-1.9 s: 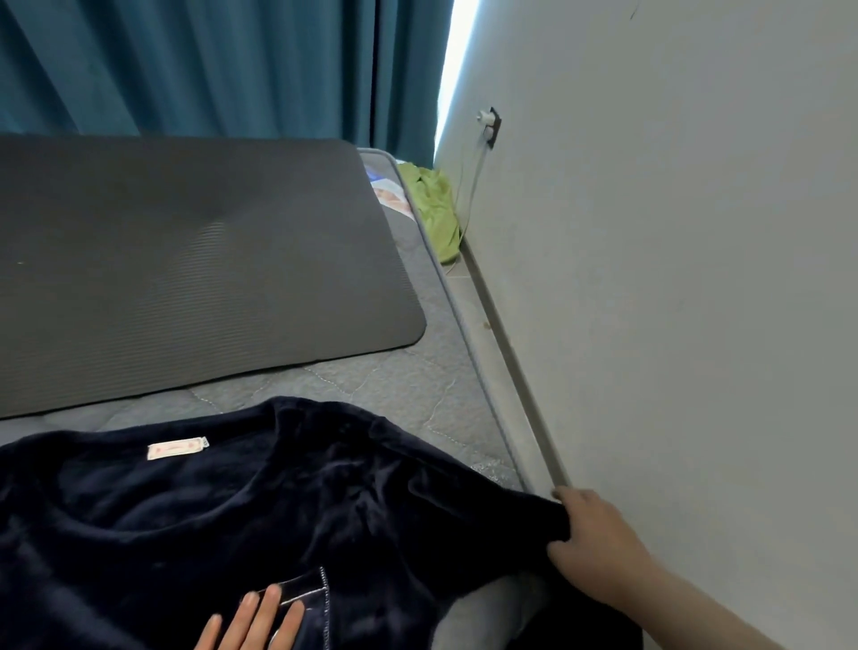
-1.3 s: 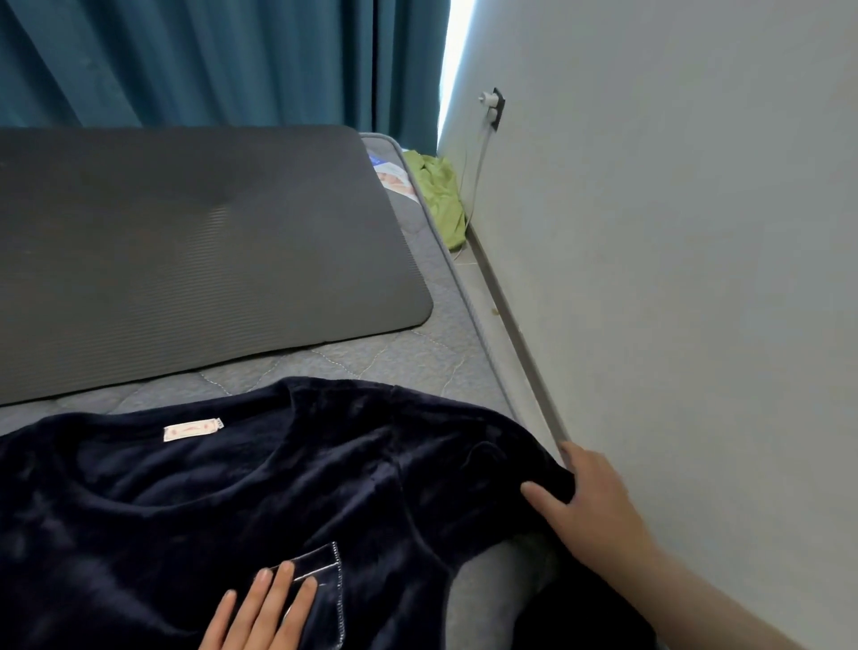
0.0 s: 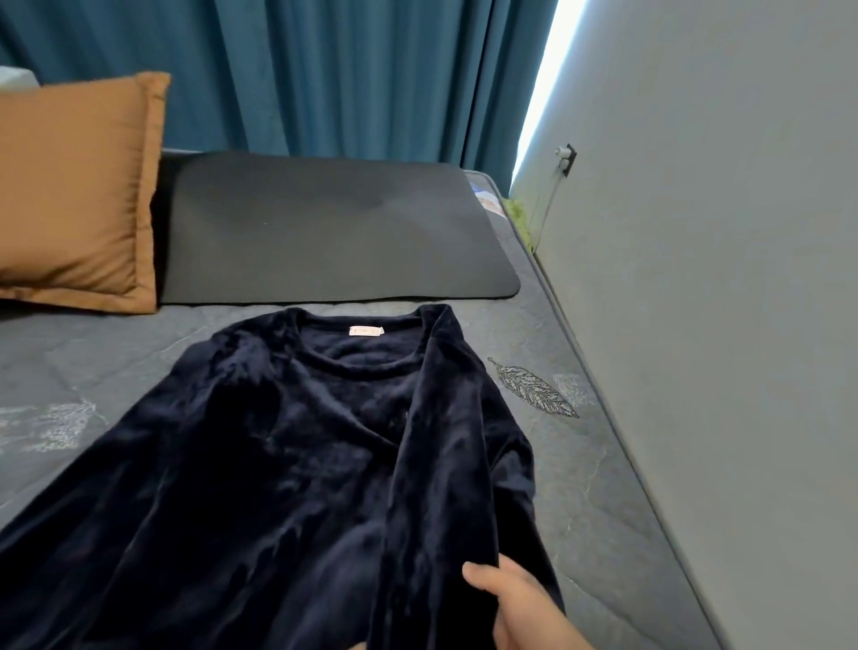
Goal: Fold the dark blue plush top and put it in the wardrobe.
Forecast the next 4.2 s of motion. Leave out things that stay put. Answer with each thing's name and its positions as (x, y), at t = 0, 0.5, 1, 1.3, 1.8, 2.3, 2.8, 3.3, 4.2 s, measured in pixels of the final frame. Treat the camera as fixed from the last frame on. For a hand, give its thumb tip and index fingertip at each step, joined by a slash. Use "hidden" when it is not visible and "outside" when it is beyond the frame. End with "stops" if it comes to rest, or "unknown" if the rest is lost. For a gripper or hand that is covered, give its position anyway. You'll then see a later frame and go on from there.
dark blue plush top: hidden (376, 470) (391, 451) (406, 453) (354, 471) (336, 544) (340, 569) (321, 552) (277, 439)

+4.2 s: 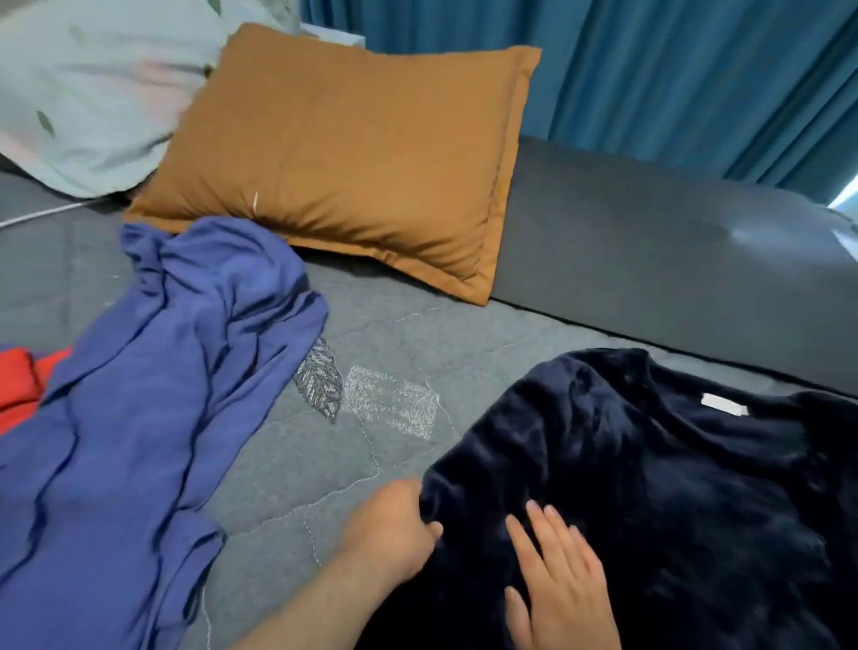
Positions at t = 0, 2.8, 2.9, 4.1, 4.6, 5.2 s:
dark blue plush top: (670, 536) outside hidden hidden (722, 552) outside
right hand: (506, 605)/(506, 535) outside unknown

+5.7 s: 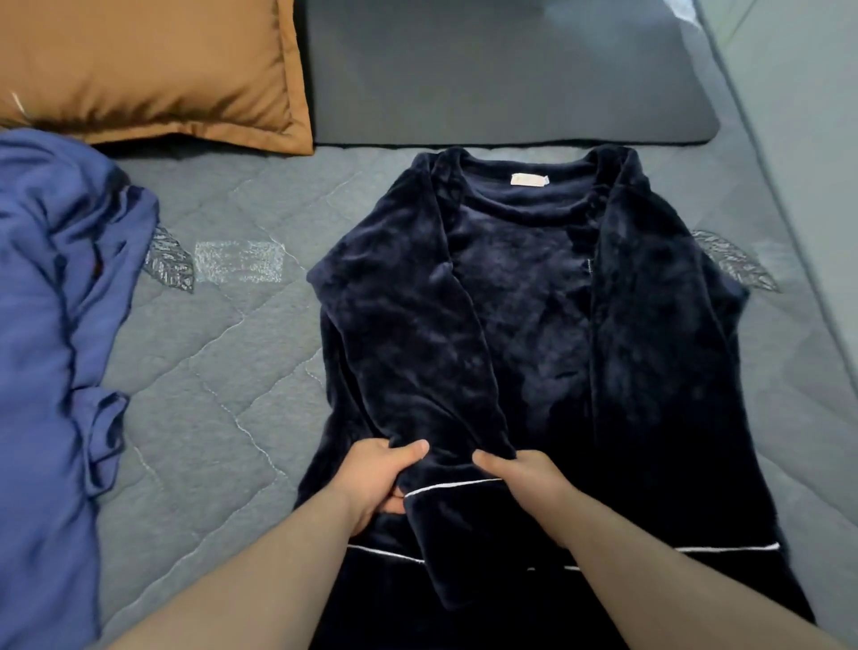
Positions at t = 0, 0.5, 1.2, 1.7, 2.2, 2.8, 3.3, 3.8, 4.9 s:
dark blue plush top: (536, 375) (536, 402) (525, 418) (519, 414) (522, 380) (542, 398) (698, 444) (677, 432) outside
left hand: (428, 447)/(426, 458) (428, 483)/(427, 495) (299, 595)/(287, 564) (286, 484)/(308, 500) (364, 292)/(378, 317) (383, 276)/(383, 268) (683, 255)/(637, 216) (729, 596)/(660, 500) outside
right hand: (471, 454)/(471, 467) (482, 468)/(477, 482) (397, 582)/(430, 540) (302, 564)/(332, 530) (353, 518)/(355, 514) (433, 546)/(426, 532) (814, 581)/(761, 531) (776, 560)/(752, 538) outside

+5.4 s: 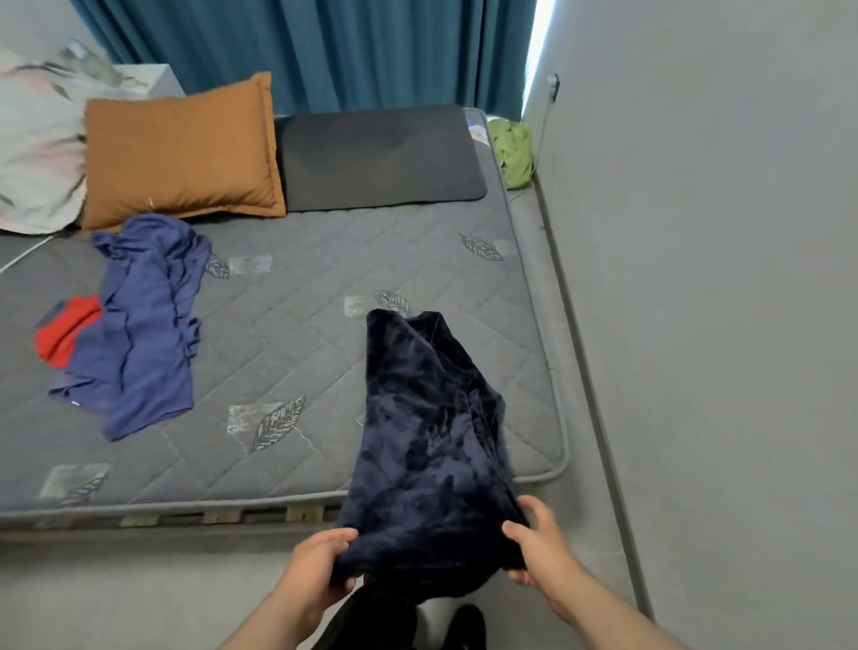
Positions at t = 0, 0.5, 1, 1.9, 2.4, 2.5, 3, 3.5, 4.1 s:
dark blue plush top: (429, 449) (427, 417) (417, 349) (430, 359) (430, 369) (431, 371) (433, 383) (432, 364) (435, 355)
left hand: (347, 555)/(358, 540) (343, 451)/(355, 443) (348, 330)/(358, 326) (433, 375)/(420, 346) (430, 376)/(418, 352) (429, 373)/(418, 350) (391, 412)/(370, 414) (378, 389)/(357, 379) (374, 321)/(379, 320)
right hand: (505, 523)/(512, 501) (506, 441)/(498, 427) (476, 319)/(479, 322) (442, 367)/(454, 343) (444, 370)/(453, 345) (445, 368)/(453, 343) (482, 399)/(494, 394) (480, 395)/(488, 396) (493, 306)/(497, 325)

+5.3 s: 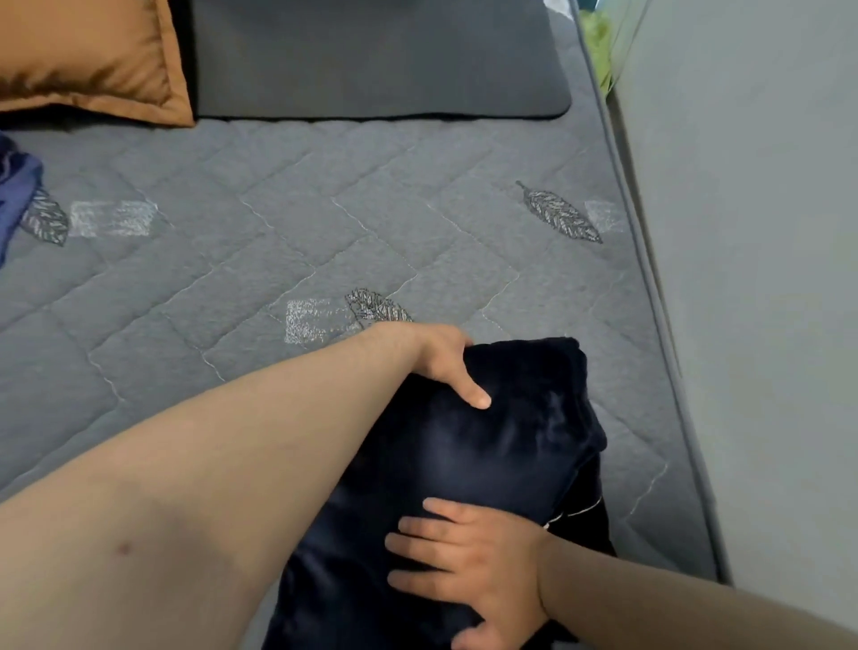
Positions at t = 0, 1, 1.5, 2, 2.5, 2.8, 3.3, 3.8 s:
dark blue plush top: (449, 482) (466, 627) outside outside (432, 637) (432, 637) (439, 641) outside
left hand: (487, 407)/(476, 374) outside/(474, 587) outside outside/(387, 613) outside/(395, 557) outside/(398, 561) outside/(390, 564) outside
right hand: (448, 631)/(396, 567) (711, 599)/(686, 604) outside/(512, 649) outside/(500, 579) (461, 628)/(491, 537) (462, 629)/(491, 536) (466, 629)/(491, 541) (485, 645)/(498, 552)

